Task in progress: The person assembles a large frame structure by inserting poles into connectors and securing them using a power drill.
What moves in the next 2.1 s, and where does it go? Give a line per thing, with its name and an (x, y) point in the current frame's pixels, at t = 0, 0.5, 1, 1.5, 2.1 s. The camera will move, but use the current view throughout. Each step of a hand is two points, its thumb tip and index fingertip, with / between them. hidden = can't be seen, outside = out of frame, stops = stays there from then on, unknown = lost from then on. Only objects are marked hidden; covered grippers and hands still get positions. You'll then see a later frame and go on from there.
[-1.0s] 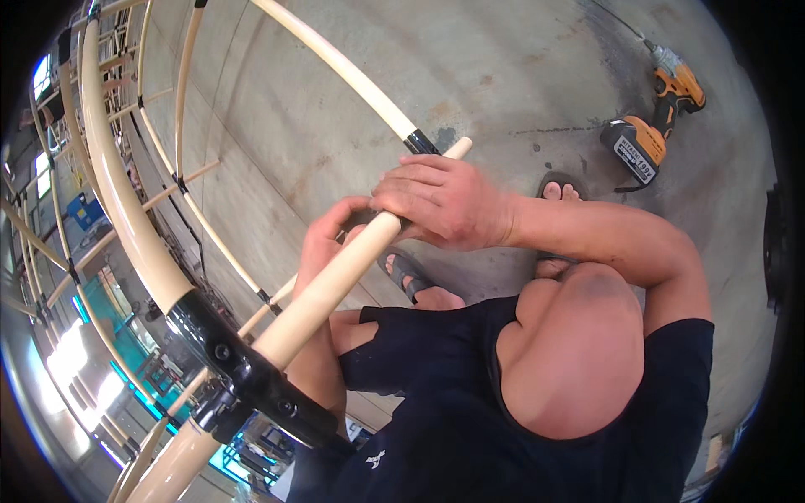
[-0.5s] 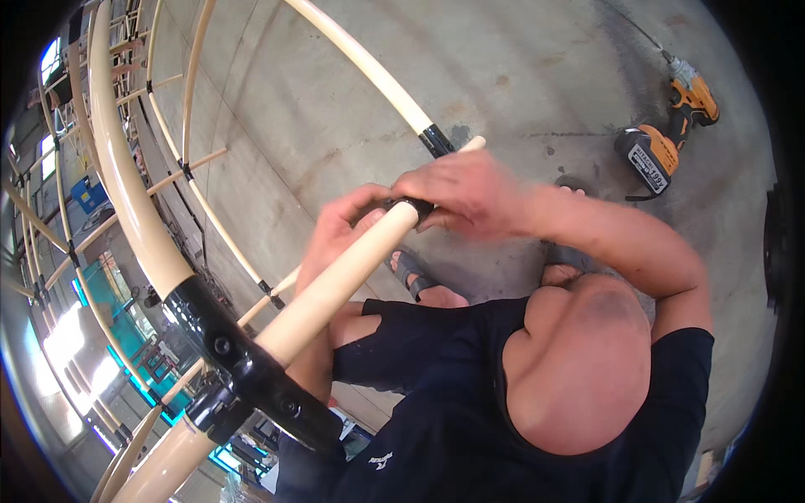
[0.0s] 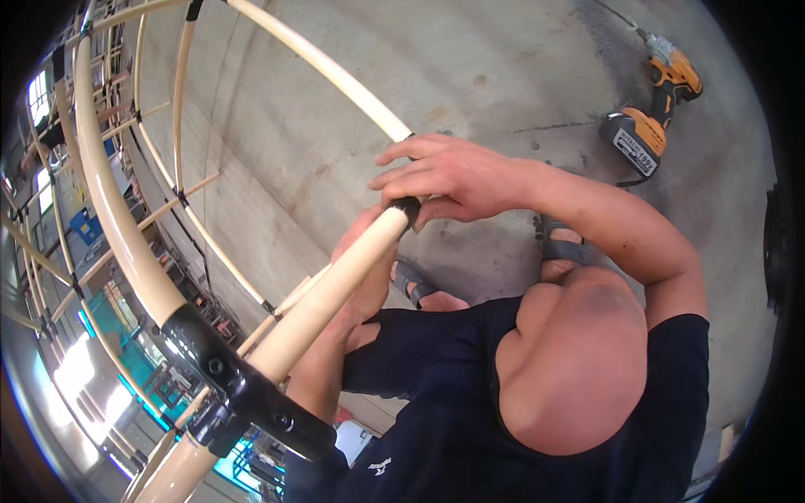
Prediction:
black metal pipe connector: (404, 209) (409, 204) (412, 211) (417, 199) (418, 212)
left hand: (390, 223)/(397, 208) (399, 214)/(407, 195) (400, 224)/(402, 207) (407, 213)/(416, 201) (437, 227)/(424, 195)
right hand: (422, 226)/(391, 198) (436, 222)/(417, 178) (434, 226)/(421, 190) (441, 212)/(423, 183) (462, 197)/(438, 160)

